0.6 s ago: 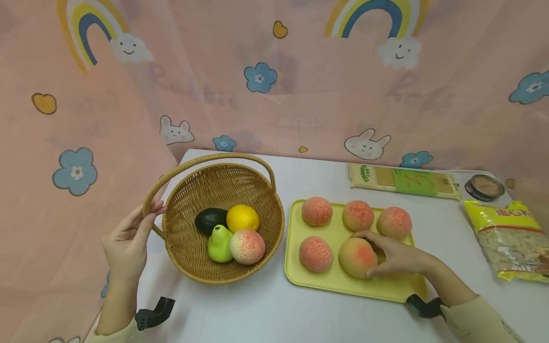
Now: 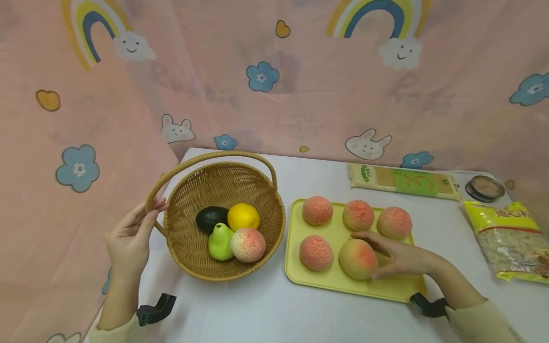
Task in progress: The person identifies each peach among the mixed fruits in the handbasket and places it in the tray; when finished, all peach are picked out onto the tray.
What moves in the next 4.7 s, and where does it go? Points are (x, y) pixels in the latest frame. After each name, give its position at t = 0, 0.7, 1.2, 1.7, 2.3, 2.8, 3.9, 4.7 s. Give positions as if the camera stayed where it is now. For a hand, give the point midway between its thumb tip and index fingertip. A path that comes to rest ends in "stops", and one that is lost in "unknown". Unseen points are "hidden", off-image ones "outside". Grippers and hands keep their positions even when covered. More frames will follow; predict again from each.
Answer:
pink speckled peach: (248, 245) (248, 245) (248, 245) (248, 245) (247, 248) (252, 246) (264, 215) hidden
right hand: (367, 251) (340, 240) (281, 219) (249, 234) (248, 249) (255, 246) (274, 216) unknown

